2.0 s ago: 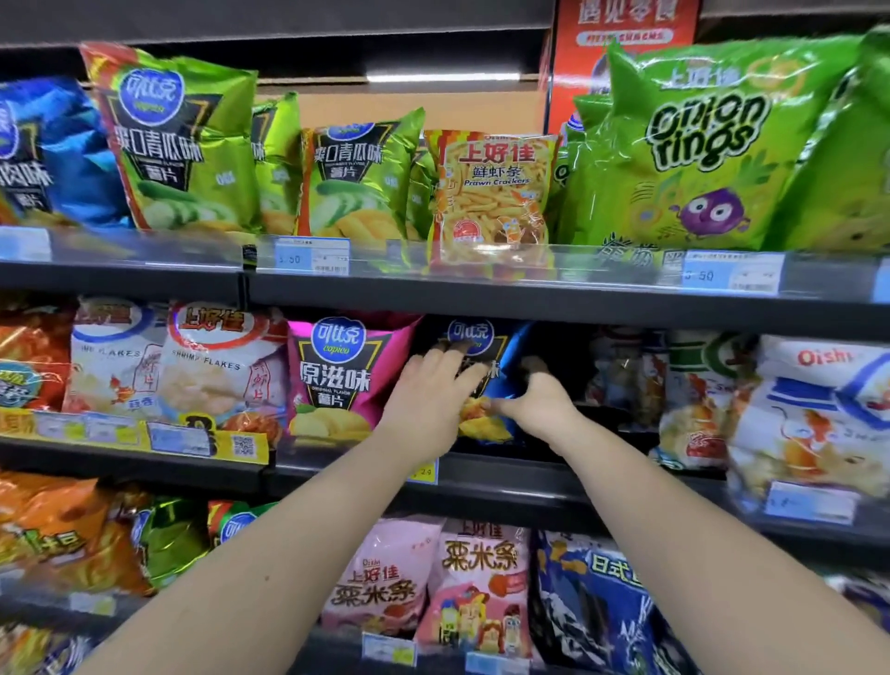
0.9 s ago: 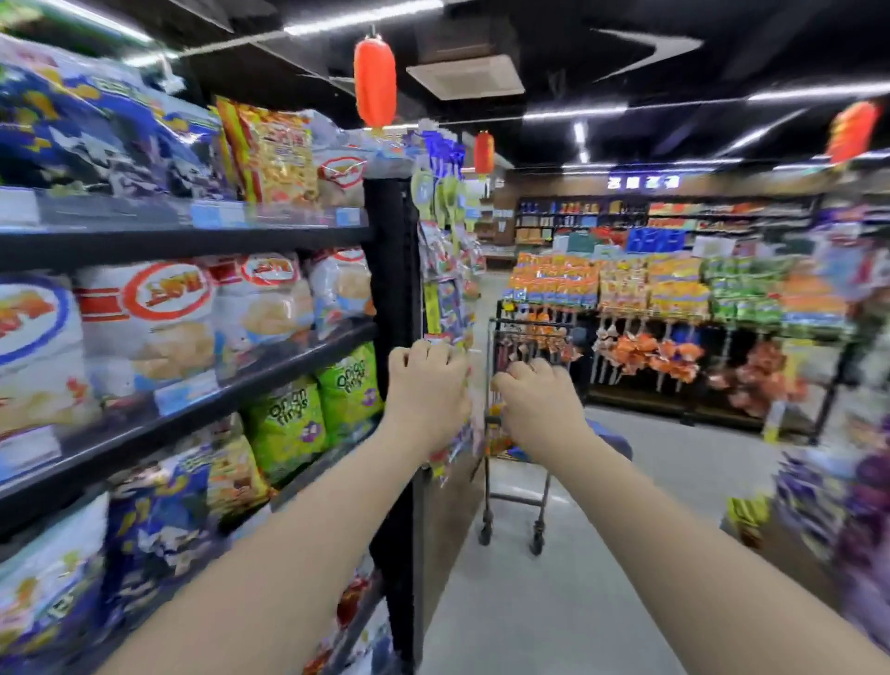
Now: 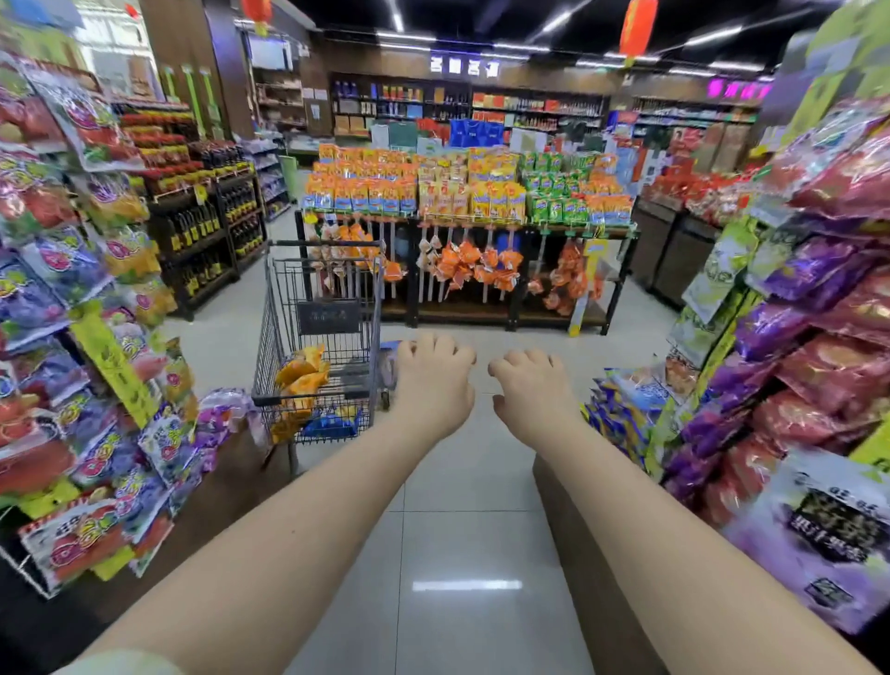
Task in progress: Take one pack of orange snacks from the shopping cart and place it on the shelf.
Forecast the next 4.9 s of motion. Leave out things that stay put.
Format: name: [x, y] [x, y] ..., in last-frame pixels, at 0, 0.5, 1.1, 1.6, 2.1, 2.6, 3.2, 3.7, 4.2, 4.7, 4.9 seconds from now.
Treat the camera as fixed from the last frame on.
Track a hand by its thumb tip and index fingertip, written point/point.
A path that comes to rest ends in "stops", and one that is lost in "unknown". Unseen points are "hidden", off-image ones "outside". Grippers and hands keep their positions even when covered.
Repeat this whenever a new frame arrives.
blue chicken-flavor chip bag: [331, 425] [331, 425] [331, 425] [331, 425] [331, 425] [335, 418] [341, 392] [301, 358] [286, 372] [349, 505] [328, 584]
left hand: [463, 377]/[466, 358] [431, 333]/[433, 322] [374, 323]/[371, 320] [320, 359]/[313, 357] [318, 383]/[310, 384] [337, 399]/[327, 418] [339, 384]/[332, 396] [309, 355]/[296, 364] [309, 368]/[287, 375] [393, 496]/[389, 499] [390, 562]/[379, 567]
right hand: [498, 385]/[490, 364] [458, 359]/[455, 343] [398, 331]/[394, 327] [338, 348]/[333, 349] [330, 368]/[325, 370] [336, 400]/[334, 405] [347, 378]/[343, 385] [309, 344]/[300, 347] [296, 353]/[279, 362] [353, 472]/[338, 476] [327, 539]/[303, 552]

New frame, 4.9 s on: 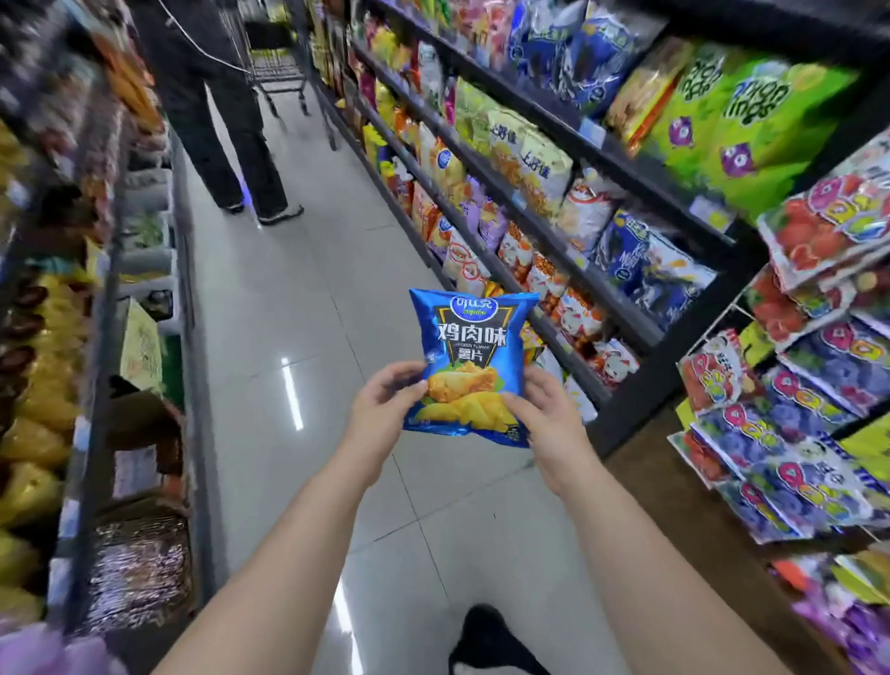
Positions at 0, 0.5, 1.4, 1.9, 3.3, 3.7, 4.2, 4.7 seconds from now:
blue chicken-flavor chip bag: [470, 366] [430, 121] outside outside outside outside hidden hidden
left hand: [423, 388]/[428, 370] [399, 142]/[393, 121] outside outside outside outside [437, 61]/[451, 56] [374, 291]/[385, 300]
right hand: [501, 400]/[510, 376] [456, 148]/[464, 124] outside outside outside outside [406, 108]/[422, 84] [321, 314]/[335, 331]

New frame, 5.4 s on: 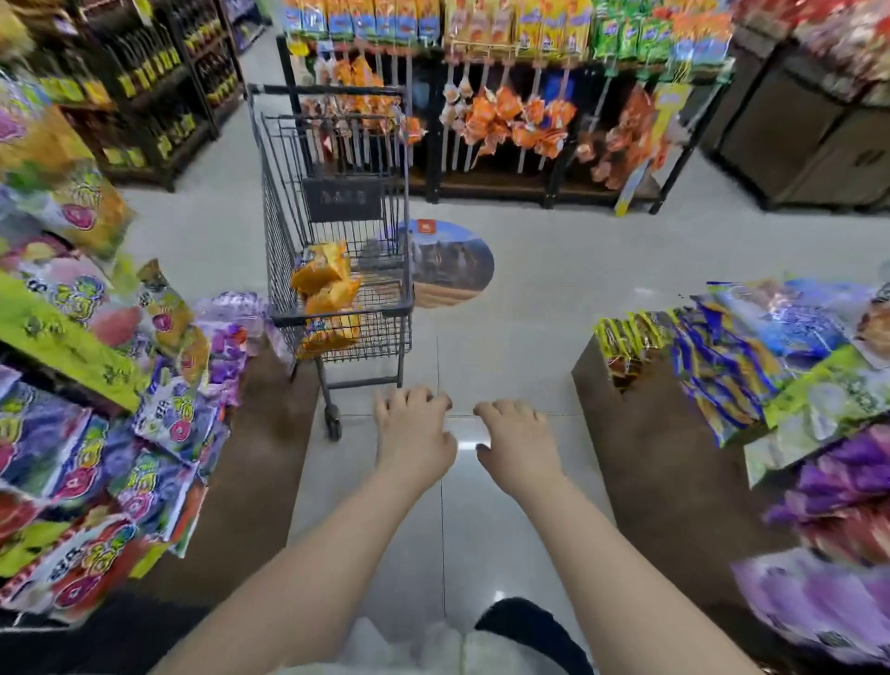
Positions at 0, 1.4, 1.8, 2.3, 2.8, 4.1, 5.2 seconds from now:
orange beef-flavor chip bag: [328, 335] [328, 335] [332, 337] [358, 343] [377, 314] outside hidden
left hand: [446, 427]/[449, 401] [324, 272]/[314, 273] [337, 301]/[324, 314] [331, 312]/[348, 336] [356, 278]/[369, 298] outside unknown
right hand: [481, 438]/[477, 404] [340, 264]/[335, 265] [357, 284]/[346, 288] [347, 294]/[355, 300] [363, 267]/[365, 277] [386, 639]/outside unknown

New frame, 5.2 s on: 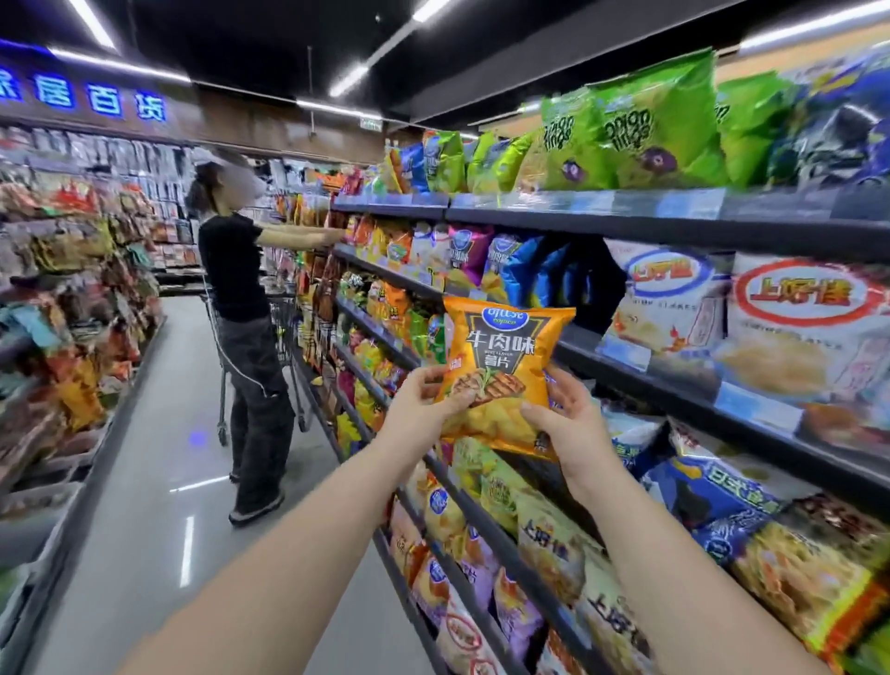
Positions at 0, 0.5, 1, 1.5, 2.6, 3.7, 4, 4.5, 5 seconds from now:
orange beef-flavor chip bag: [501, 373] [525, 306] [570, 284] [584, 295] [609, 297] [633, 300] [619, 294] [627, 297] [631, 297]
left hand: [471, 390]/[452, 368] [497, 287]/[490, 290] [544, 286]/[537, 269] [551, 303]/[548, 281] [541, 308]/[547, 304] [549, 308]/[553, 308] stops
right hand: [519, 406]/[542, 370] [526, 301]/[552, 293] [562, 287]/[597, 265] [560, 299]/[601, 286] [574, 300]/[616, 290] [605, 298]/[643, 288] [592, 314]/[591, 267] [581, 308]/[593, 275] [580, 298]/[596, 270]

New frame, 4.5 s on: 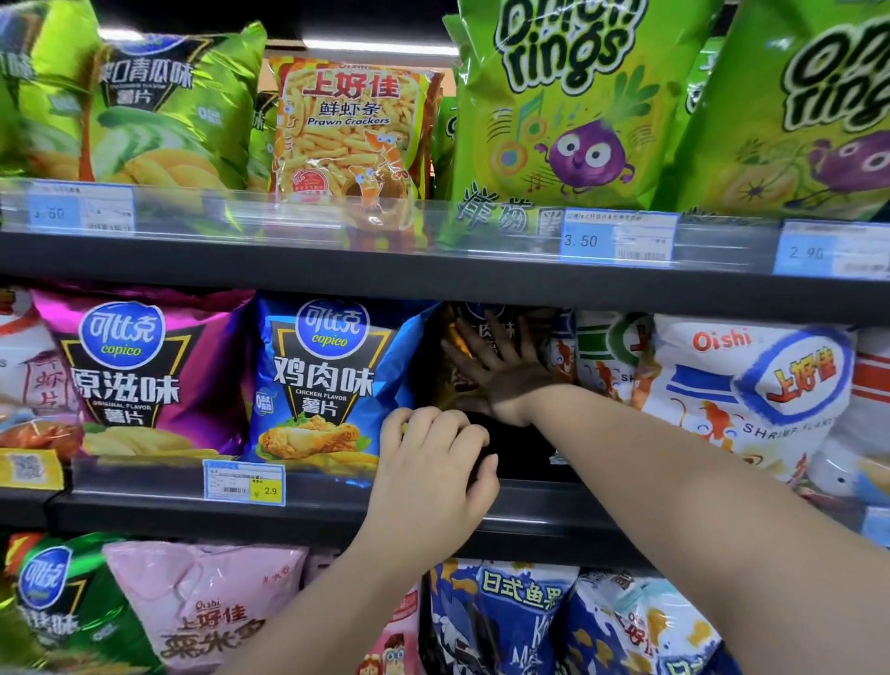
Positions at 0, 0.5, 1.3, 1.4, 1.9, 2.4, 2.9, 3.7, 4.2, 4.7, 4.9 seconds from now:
left hand: [487, 454]/[476, 445] [488, 456]/[475, 446] [487, 455]/[474, 448] [486, 455]/[475, 448] [528, 454]/[527, 435] outside unknown
right hand: [453, 401]/[446, 339] [434, 382]/[437, 328] [458, 409]/[462, 352] [472, 417]/[464, 357] [572, 454]/[559, 433] outside unknown

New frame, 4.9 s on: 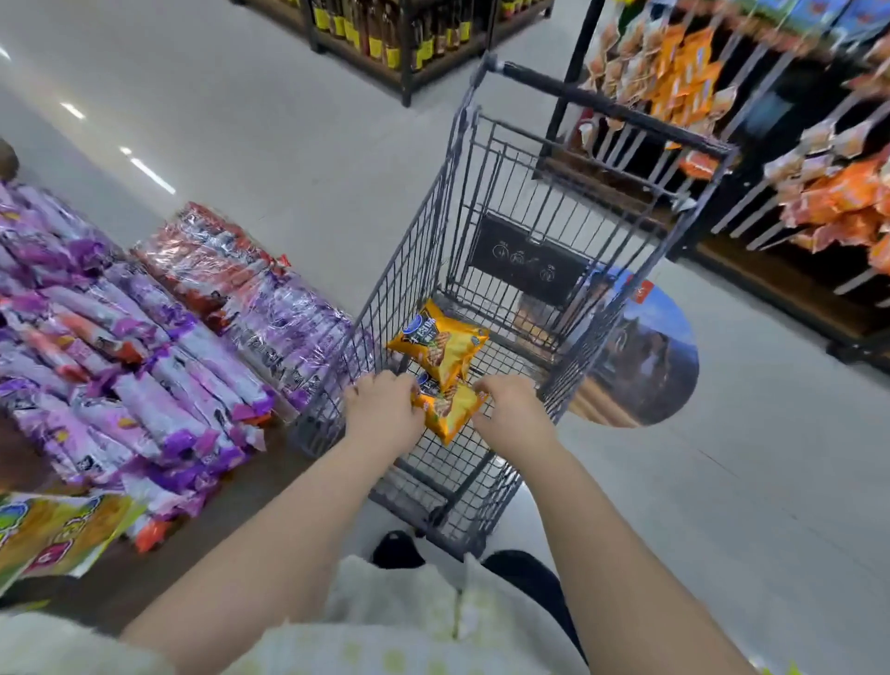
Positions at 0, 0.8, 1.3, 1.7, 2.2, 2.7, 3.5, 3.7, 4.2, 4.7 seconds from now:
orange beef-flavor chip bag: [439, 342] [434, 344] [434, 372] [352, 427] outside hidden hidden hidden hidden hidden
left hand: [417, 403]/[414, 385] [450, 349]/[411, 356] [431, 378]/[418, 370] [373, 482]/[353, 478] outside unknown
right hand: [477, 410]/[472, 386] [468, 326]/[457, 315] [471, 355]/[457, 341] [424, 417]/[396, 394] outside unknown

